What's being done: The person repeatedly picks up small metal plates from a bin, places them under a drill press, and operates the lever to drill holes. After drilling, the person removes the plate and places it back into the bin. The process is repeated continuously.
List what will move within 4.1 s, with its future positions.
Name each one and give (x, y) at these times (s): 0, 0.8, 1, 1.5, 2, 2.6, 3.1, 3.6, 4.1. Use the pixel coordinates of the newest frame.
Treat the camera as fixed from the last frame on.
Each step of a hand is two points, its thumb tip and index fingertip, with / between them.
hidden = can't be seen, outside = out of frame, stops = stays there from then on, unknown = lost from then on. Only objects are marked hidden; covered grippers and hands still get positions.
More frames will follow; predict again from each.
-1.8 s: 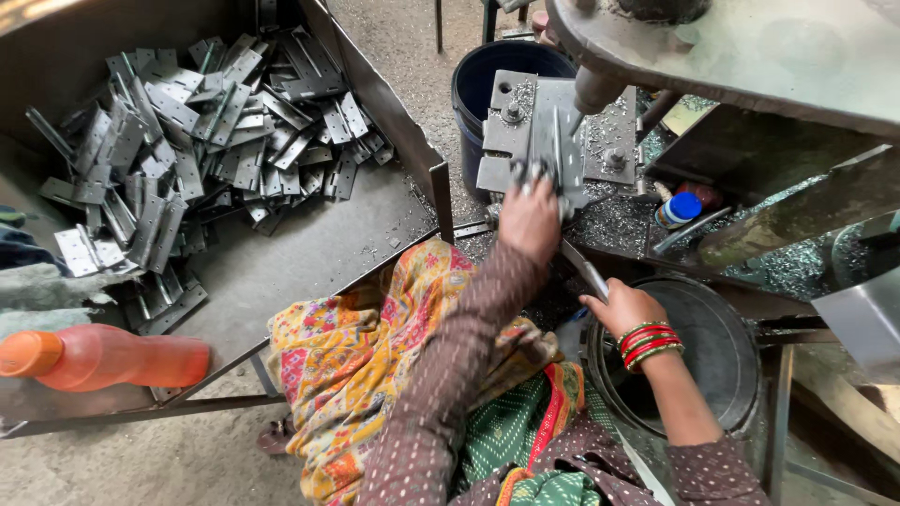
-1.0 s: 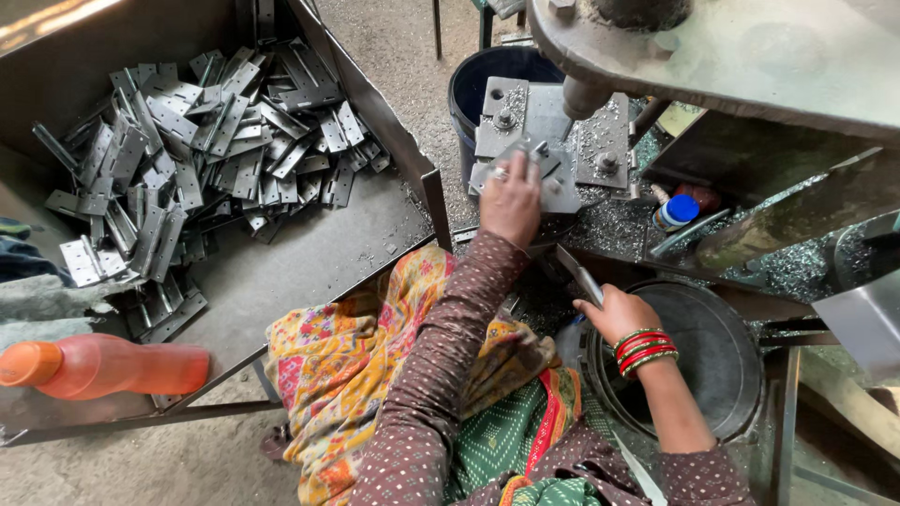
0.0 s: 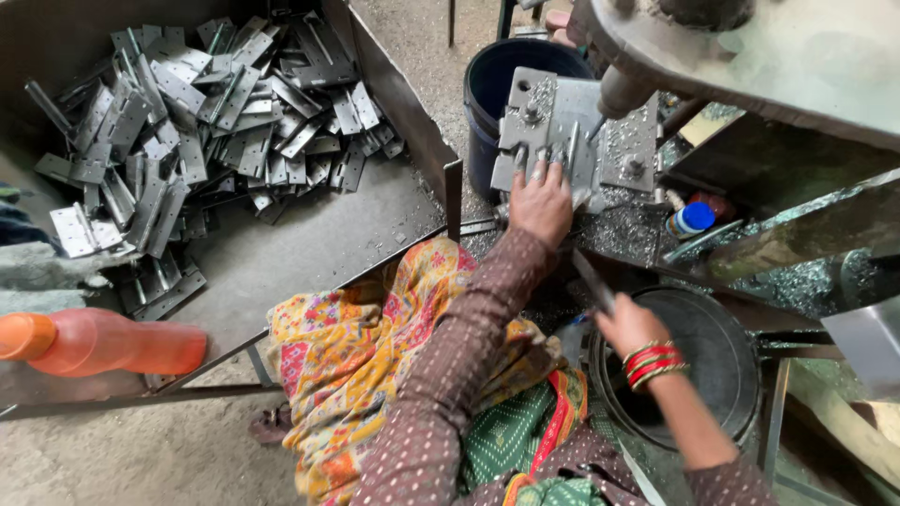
steel hinge: (570, 152) (578, 121) (577, 119) (578, 99) stops
steel hinge: (356, 108) (356, 108) (356, 108) (356, 108) (356, 108) (367, 117) (413, 170) (542, 166) (569, 177)
metal drill press lever: (593, 282) (582, 297) (595, 282) (593, 287) (637, 266) (694, 293) (630, 274) (602, 271) (596, 272)
left hand: (562, 190)/(559, 173) (568, 176)/(564, 173) (563, 182)/(564, 171) (571, 194)/(569, 174) (392, 203)/(369, 180) (410, 136)/(409, 123) (417, 210)/(404, 186) (550, 217)/(561, 189) (564, 236)/(569, 206)
right hand: (595, 311)/(618, 313) (576, 320)/(598, 322) (592, 311)/(616, 315) (587, 318)/(606, 321) (630, 294)/(661, 301) (680, 324)/(704, 322) (624, 297)/(654, 301) (595, 294)/(623, 298) (589, 295)/(620, 299)

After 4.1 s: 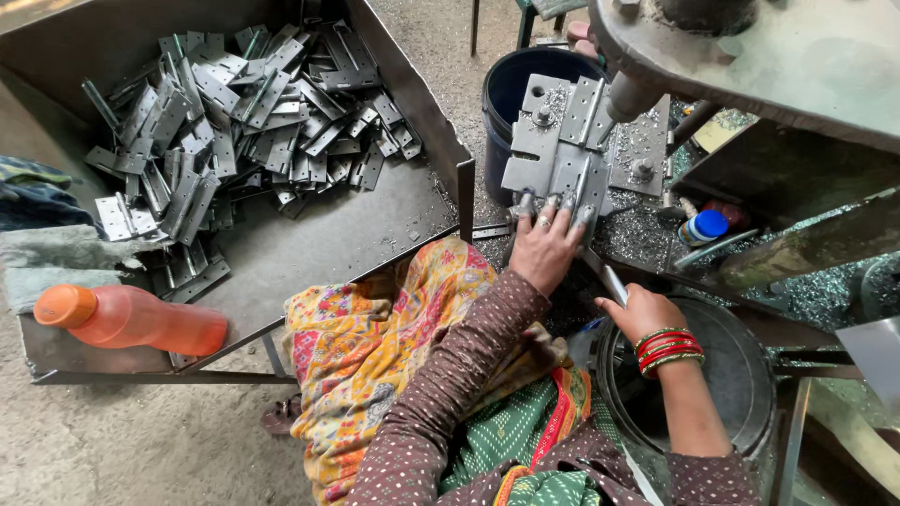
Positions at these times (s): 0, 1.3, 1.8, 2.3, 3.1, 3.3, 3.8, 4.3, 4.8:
steel hinge: (579, 180) (583, 160) (584, 164) (586, 146) (583, 148) (585, 145) (591, 128) (593, 112) (582, 197)
metal drill press lever: (607, 278) (601, 294) (597, 302) (599, 297) (604, 287) (593, 300) (594, 302) (592, 306) (605, 283)
left hand: (575, 240)/(581, 211) (574, 202)/(573, 195) (574, 205)/(571, 195) (575, 190)/(570, 189) (573, 196)/(567, 194) (573, 198)/(568, 196) (580, 183)/(577, 181) (580, 162)/(574, 163) (578, 237)/(576, 221)
right hand: (600, 301)/(631, 307) (595, 321)/(620, 325) (589, 327)/(612, 326) (589, 326)/(608, 328) (602, 319)/(625, 326) (587, 323)/(604, 324) (585, 328)/(605, 331) (583, 329)/(602, 335) (594, 308)/(623, 314)

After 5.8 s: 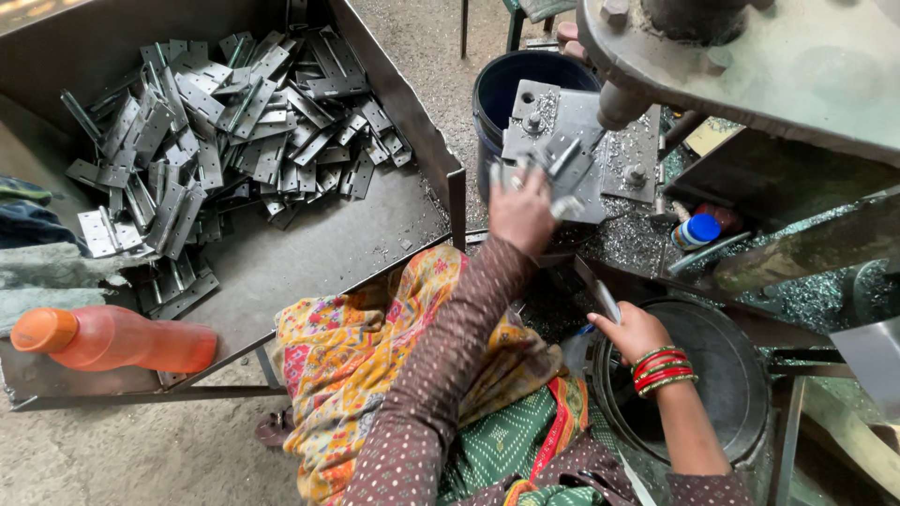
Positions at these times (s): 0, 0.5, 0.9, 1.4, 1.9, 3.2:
steel hinge: (560, 166) (577, 178) (577, 168) (576, 161) (580, 146) hidden
left hand: (567, 200)/(539, 181) (568, 214)/(563, 202) (567, 207)/(563, 199) (568, 199)/(562, 193) (570, 193)/(567, 188) (447, 235)/(424, 218)
right hand: (591, 316)/(614, 328) (589, 331)/(611, 337) (601, 325)/(625, 325) (598, 321)/(620, 325) (600, 321)/(627, 324) (540, 271)/(545, 240)

